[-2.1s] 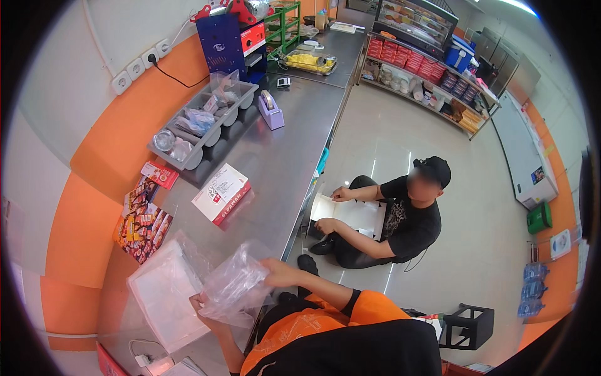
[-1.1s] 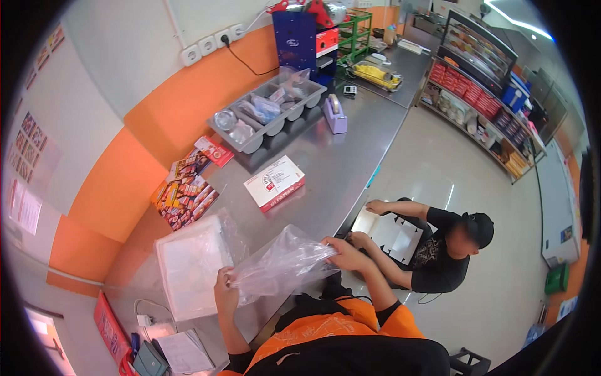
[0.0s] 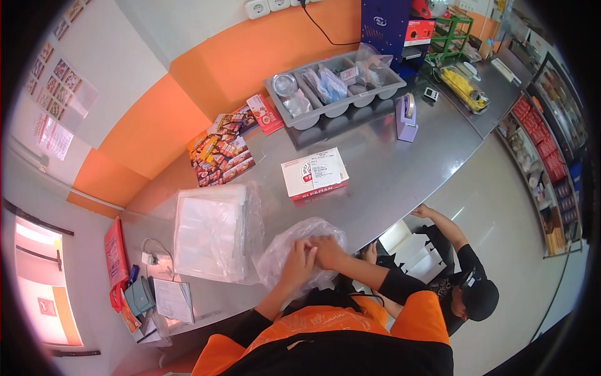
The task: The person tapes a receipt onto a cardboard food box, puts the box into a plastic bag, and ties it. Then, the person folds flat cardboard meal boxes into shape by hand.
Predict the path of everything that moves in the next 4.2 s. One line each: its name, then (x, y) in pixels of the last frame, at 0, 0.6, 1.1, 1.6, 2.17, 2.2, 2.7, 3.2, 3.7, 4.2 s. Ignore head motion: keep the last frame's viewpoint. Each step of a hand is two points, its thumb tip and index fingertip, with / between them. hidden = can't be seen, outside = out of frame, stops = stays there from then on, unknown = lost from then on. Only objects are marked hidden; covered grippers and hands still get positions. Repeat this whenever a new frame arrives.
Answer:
clear plastic bag: (300, 252) (320, 242) (319, 229) (324, 220) (324, 232) (323, 232) (326, 231) (325, 232) (324, 227) (322, 223)
small clear plastic packet: hidden hidden hidden hidden hidden hidden (315, 82) (315, 82) (320, 78) (324, 239)
left hand: (312, 256)/(310, 245) (298, 248)/(303, 228) (302, 251)/(302, 222) (298, 244)/(299, 219) (306, 252)/(303, 220) (307, 252)/(302, 218) (309, 250)/(305, 216) (311, 248)/(304, 214) (316, 251)/(309, 224) (316, 251)/(299, 229)
right hand: (314, 254)/(308, 241) (313, 243)/(318, 236) (321, 246)/(316, 234) (338, 237)/(320, 235) (304, 99)/(305, 99) (303, 99)/(305, 100) (311, 101)/(311, 100) (305, 98)/(309, 98) (325, 87)/(323, 88) (341, 248)/(341, 242)

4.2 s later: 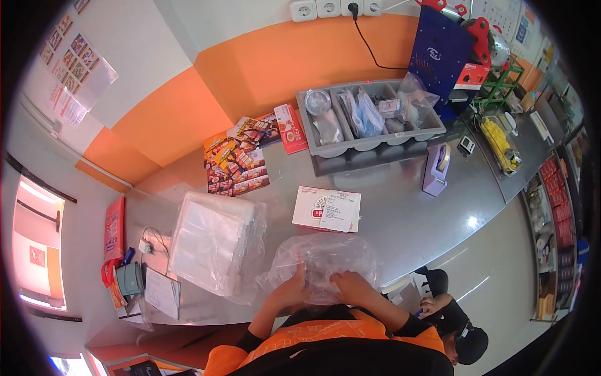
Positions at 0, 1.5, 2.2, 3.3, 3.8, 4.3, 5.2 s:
clear plastic bag: (324, 267) (317, 270) (317, 270) (316, 264) (293, 302) (286, 307) (296, 231)
white and red food box with receipt: (327, 209) (352, 208) (325, 271) (308, 272) (293, 302) (297, 306) (314, 254)
left hand: (311, 289)/(300, 261) (301, 204)/(306, 191) (294, 279)/(293, 255) (272, 267)/(277, 255) (242, 255)/(237, 222) (279, 261)/(281, 232) (294, 237)/(295, 232)
right hand: (337, 290)/(339, 284) (390, 216)/(377, 213) (356, 272)/(356, 268) (382, 246)/(388, 240) (383, 237)/(384, 204) (296, 264)/(292, 224) (329, 278)/(363, 216)

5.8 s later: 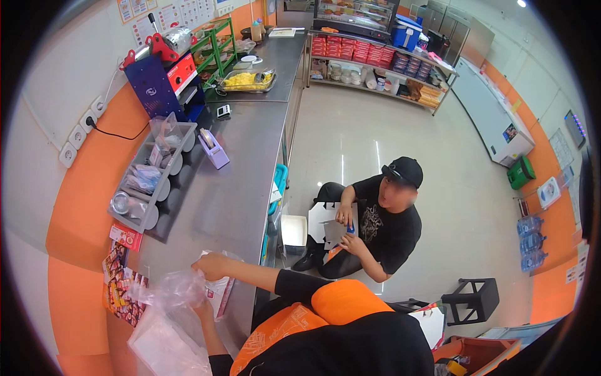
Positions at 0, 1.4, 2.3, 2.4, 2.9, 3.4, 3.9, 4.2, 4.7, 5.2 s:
clear plastic bag: (188, 290) (199, 297) (207, 283) (199, 283) (195, 290) (186, 288) (197, 290) (198, 290) (186, 282) (201, 277)
white and red food box with receipt: (218, 291) (221, 291) (205, 279) (200, 276) (198, 284) (191, 291) (200, 283) (204, 275) (200, 271) (216, 274)
thin red tie: hidden hidden hidden hidden hidden hidden (166, 136) (179, 185) (208, 249) (214, 256)
left hand: (198, 291)/(195, 287) (210, 276)/(214, 275) (213, 276)/(204, 270) (207, 276)/(197, 270) (195, 273)/(186, 269) (190, 278)/(181, 276) (201, 273)/(191, 268) (198, 269)/(192, 263) (187, 259)/(195, 256) (208, 264)/(207, 261)
right hand: (205, 277)/(192, 270) (241, 289)/(209, 267) (232, 291)/(217, 267) (233, 296)/(221, 291) (174, 146)/(177, 142) (175, 174)/(177, 168) (163, 141)/(164, 140) (176, 191)/(176, 191) (207, 248)/(206, 248) (212, 259)/(211, 258)

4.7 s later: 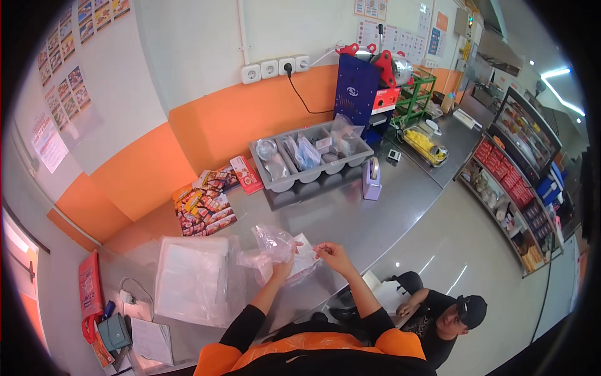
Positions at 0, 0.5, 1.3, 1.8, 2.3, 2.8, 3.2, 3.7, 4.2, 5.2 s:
clear plastic bag: (275, 254) (285, 261) (296, 246) (284, 266) (280, 258) (282, 259) (283, 259) (284, 259) (282, 261) (283, 254)
white and red food box with receipt: (296, 258) (299, 269) (291, 274) (303, 266) (298, 270) (298, 270) (299, 270) (300, 270) (295, 270) (294, 261)
thin red tie: (316, 250) (317, 259) (304, 270) (299, 269) (297, 268) (301, 264) (302, 264) (302, 264) (300, 265) hidden
left hand: (295, 242)/(301, 245) (301, 258)/(301, 255) (310, 261)/(294, 255) (300, 262)/(293, 260) (295, 258)/(292, 254) (295, 259)/(291, 253) (296, 262)/(293, 256) (297, 262)/(295, 257) (297, 262)/(293, 257) (290, 261)/(282, 249)
right hand: (317, 249)/(315, 248) (314, 260)/(313, 258) (292, 276)/(299, 274) (295, 271)/(302, 271) (300, 270)/(303, 270) (304, 263)/(302, 262) (306, 262)/(304, 261) (305, 263)/(303, 261) (302, 264)/(301, 265) (311, 314)/(311, 316)

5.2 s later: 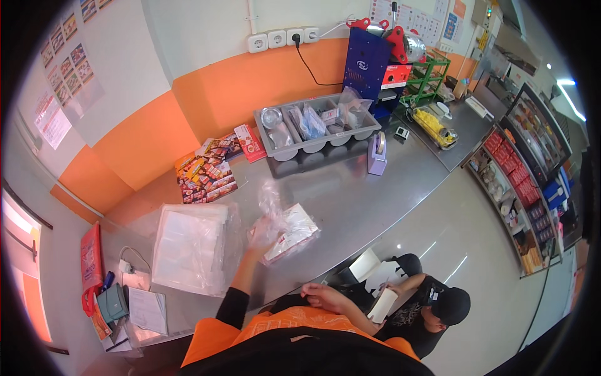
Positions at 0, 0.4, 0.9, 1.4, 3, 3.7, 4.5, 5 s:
left hand: (286, 232)/(278, 219) (289, 293)/(292, 283) (324, 244)/(326, 238) (340, 327)/(334, 325) (337, 371)/(341, 370) outside outside outside
right hand: (304, 289)/(304, 290) (351, 295)/(350, 295) (321, 351)/(320, 352) (308, 361)/(305, 360) outside outside outside outside

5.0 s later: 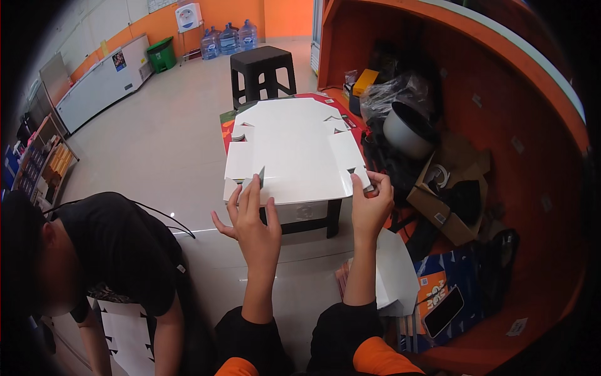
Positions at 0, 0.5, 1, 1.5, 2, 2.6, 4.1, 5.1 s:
flat white cardboard meal box blank: (294, 152) (298, 153) (287, 144) (327, 138) (314, 139) (395, 195) (376, 233) (345, 209)
left hand: (270, 201)/(258, 176) (252, 194)/(250, 173) (240, 184)/(243, 169) (246, 200)/(229, 174) (259, 237)/(256, 228) (313, 259)/(321, 254) (221, 355)/(222, 375) (185, 359)/(237, 312)
right hand: (357, 176)/(367, 172) (348, 184)/(361, 172) (346, 180)/(351, 172) (361, 194)/(374, 187) (406, 209)/(399, 183) (462, 233)/(429, 208) (474, 315)/(469, 355) (410, 277)/(405, 242)

